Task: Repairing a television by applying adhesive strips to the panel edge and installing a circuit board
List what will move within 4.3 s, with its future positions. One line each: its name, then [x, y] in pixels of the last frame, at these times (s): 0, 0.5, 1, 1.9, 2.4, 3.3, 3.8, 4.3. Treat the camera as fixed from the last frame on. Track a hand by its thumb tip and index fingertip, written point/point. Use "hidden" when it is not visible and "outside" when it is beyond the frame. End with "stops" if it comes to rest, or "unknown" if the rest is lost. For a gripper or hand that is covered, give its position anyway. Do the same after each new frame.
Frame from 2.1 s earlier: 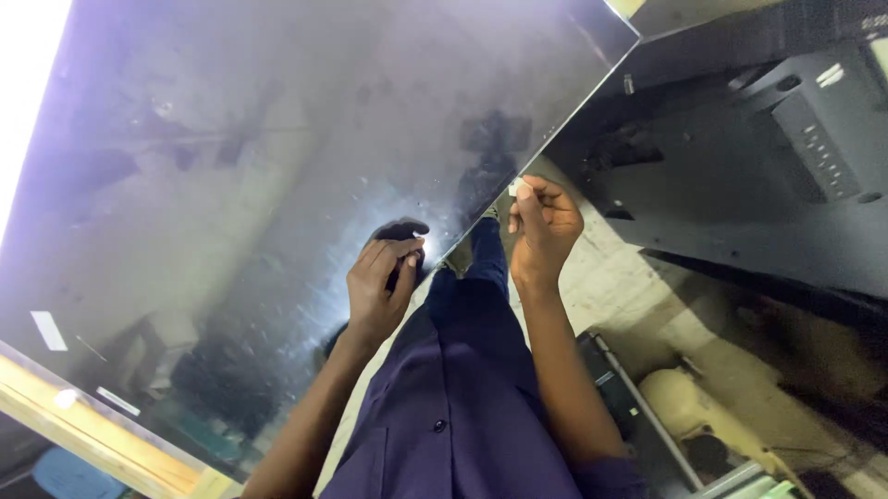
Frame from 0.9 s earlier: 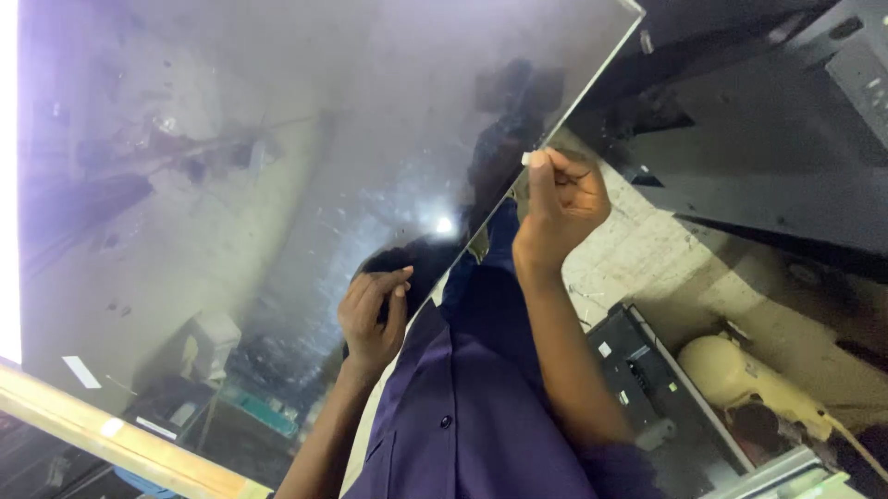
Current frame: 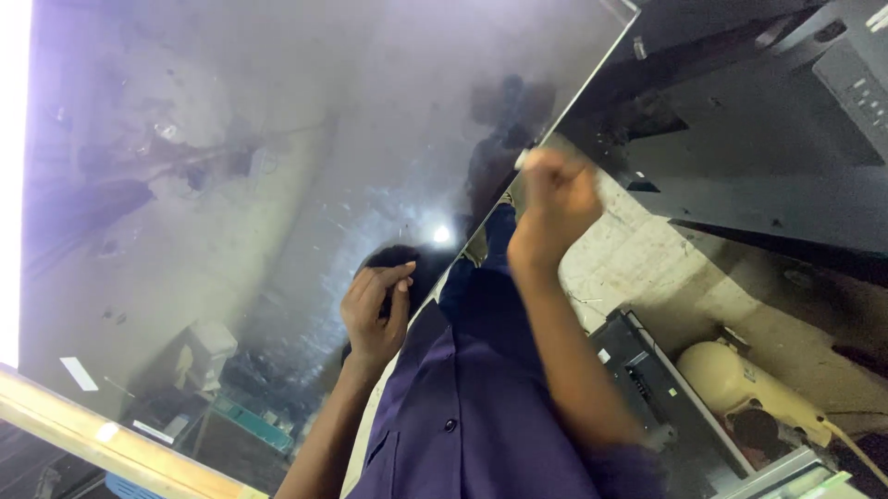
small white cleaning pad: [523, 159] [533, 145] [524, 156] [545, 133] [552, 125] [527, 158] [561, 111] [521, 166]
left hand: [403, 275]/[414, 265] [389, 282]/[401, 271] [384, 292]/[398, 285] [404, 264]/[412, 254] stops
right hand: [537, 155]/[531, 173] [542, 140]/[541, 157] [529, 156]/[534, 166] [553, 135]/[559, 138] [567, 122]/[564, 134] [536, 154]/[535, 160] [574, 108]/[578, 142] [527, 162]/[529, 168]

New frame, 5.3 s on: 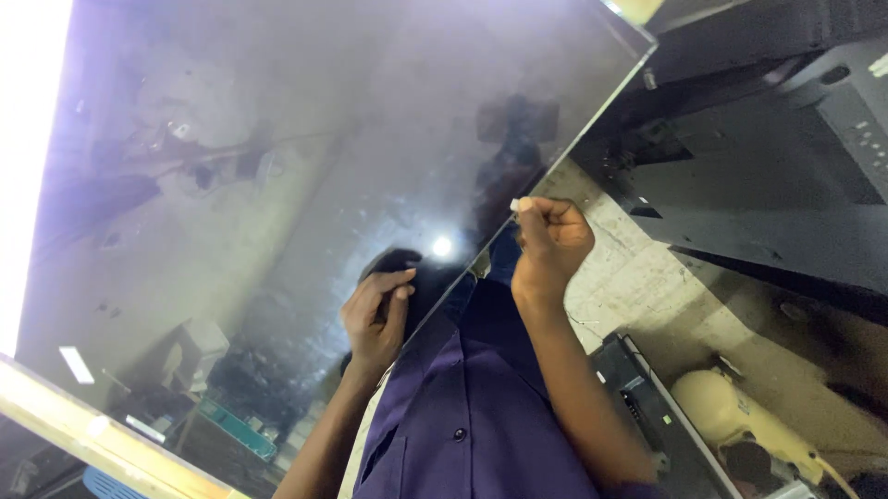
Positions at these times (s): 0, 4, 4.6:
small white cleaning pad: [516, 205] hidden outside
left hand: [404, 285]/[413, 271] [394, 483]/[376, 484] outside
right hand: [522, 203]/[528, 208] [379, 494]/[396, 466] outside

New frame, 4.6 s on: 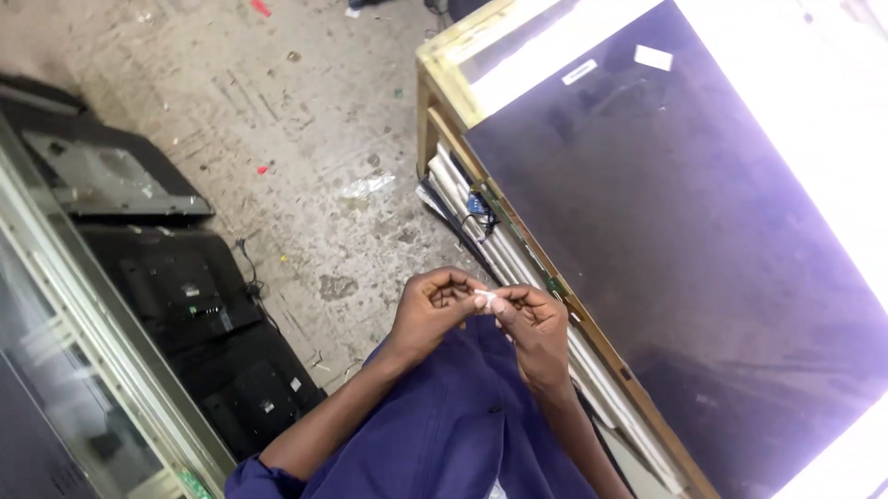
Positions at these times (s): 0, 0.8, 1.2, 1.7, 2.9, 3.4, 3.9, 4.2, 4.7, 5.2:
small white cleaning pad: [486, 298] [521, 313] [563, 356] [676, 475] [686, 473] [663, 454] [682, 472] [677, 465] [669, 467] [668, 471]
left hand: [486, 298]/[484, 283] [523, 320]/[522, 312] [555, 356]/[554, 352] [664, 452]/[660, 447] outside outside stops
right hand: [491, 299]/[491, 295] [524, 315]/[518, 312] [566, 359]/[571, 348] [680, 482]/[674, 473] [686, 474]/[684, 478] [659, 460]/[661, 464] [682, 474]/[678, 474] [676, 476]/[672, 469] [664, 465]/[669, 469] [665, 477]/[662, 474]

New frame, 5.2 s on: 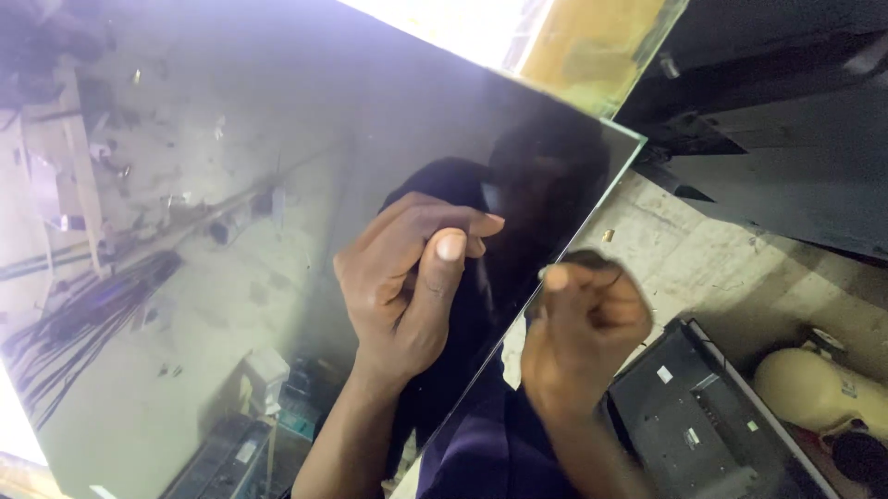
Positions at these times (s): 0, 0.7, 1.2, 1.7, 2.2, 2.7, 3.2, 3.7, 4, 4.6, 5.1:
small white cleaning pad: [545, 272] [507, 326] [527, 304] [548, 271] [545, 275] [511, 325] [521, 311] [545, 273] stops
left hand: [450, 234]/[490, 226] [448, 235]/[489, 229] [452, 239]/[493, 230] [451, 241]/[490, 234] [453, 239]/[492, 232] [450, 239]/[486, 237] [448, 243]/[487, 241] [450, 246]/[488, 243] [446, 247]/[484, 246] [447, 243]/[488, 236] [443, 243]/[484, 242]
right hand: [560, 284]/[555, 305] [539, 320]/[542, 338] [542, 303]/[539, 327] [565, 278]/[574, 321] [550, 286]/[552, 291] [530, 320]/[528, 319] [535, 310]/[539, 325] [559, 287]/[550, 298] [552, 299]/[548, 302] [550, 284]/[551, 303] [561, 289]/[546, 304]

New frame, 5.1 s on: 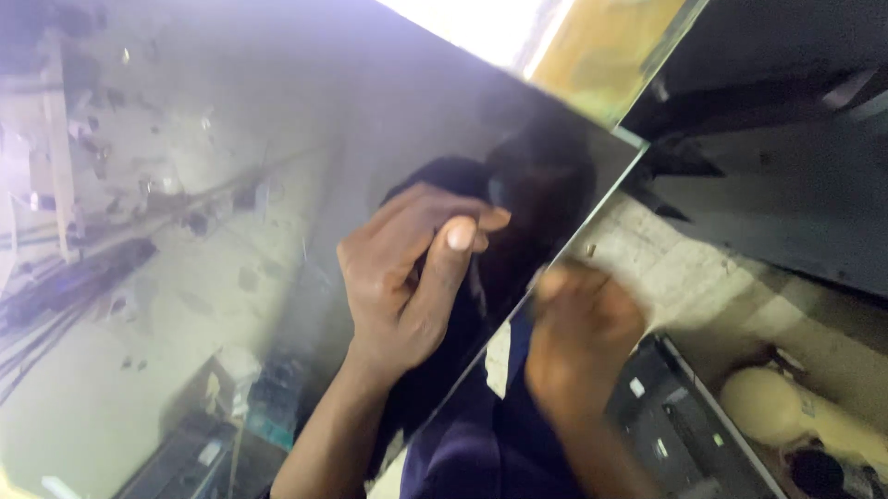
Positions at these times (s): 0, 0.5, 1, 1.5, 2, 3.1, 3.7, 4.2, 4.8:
small white cleaning pad: [540, 277] [538, 279] [467, 399] [426, 445] [419, 448] [427, 439] [428, 441] [429, 431] [414, 445]
left hand: [461, 224]/[495, 230] [456, 232]/[499, 232] [368, 330]/[438, 289] [276, 421]/[330, 392] [273, 421]/[323, 394] [269, 419]/[319, 392] [276, 418]/[328, 389] [293, 409]/[340, 383] [303, 406]/[349, 376]
right hand: [556, 289]/[541, 303] [545, 277]/[550, 296] [474, 402]/[477, 406] [430, 448]/[433, 451] [426, 447]/[431, 453] [432, 436]/[439, 445] [436, 439]/[437, 445] [428, 432]/[435, 440] [420, 444]/[423, 447]

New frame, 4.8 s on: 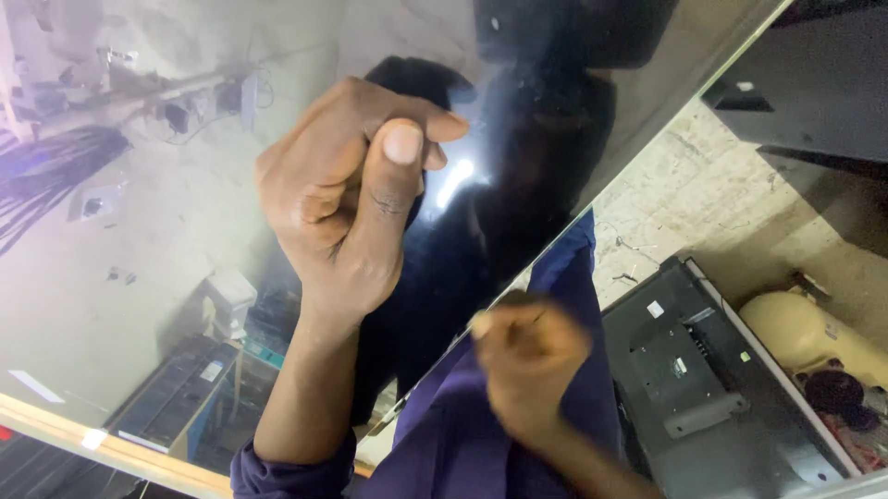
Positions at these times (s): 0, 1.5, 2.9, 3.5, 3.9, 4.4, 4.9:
small white cleaning pad: [476, 320] [493, 297] hidden hidden hidden hidden hidden
left hand: [399, 129]/[454, 133] [377, 139]/[451, 145] [352, 103]/[450, 158] [429, 119]/[395, 131] [621, 239]/[618, 249] [570, 279]/[579, 277] [558, 282]/[561, 275]
right hand: [484, 319]/[487, 322] [494, 295]/[505, 305] unknown

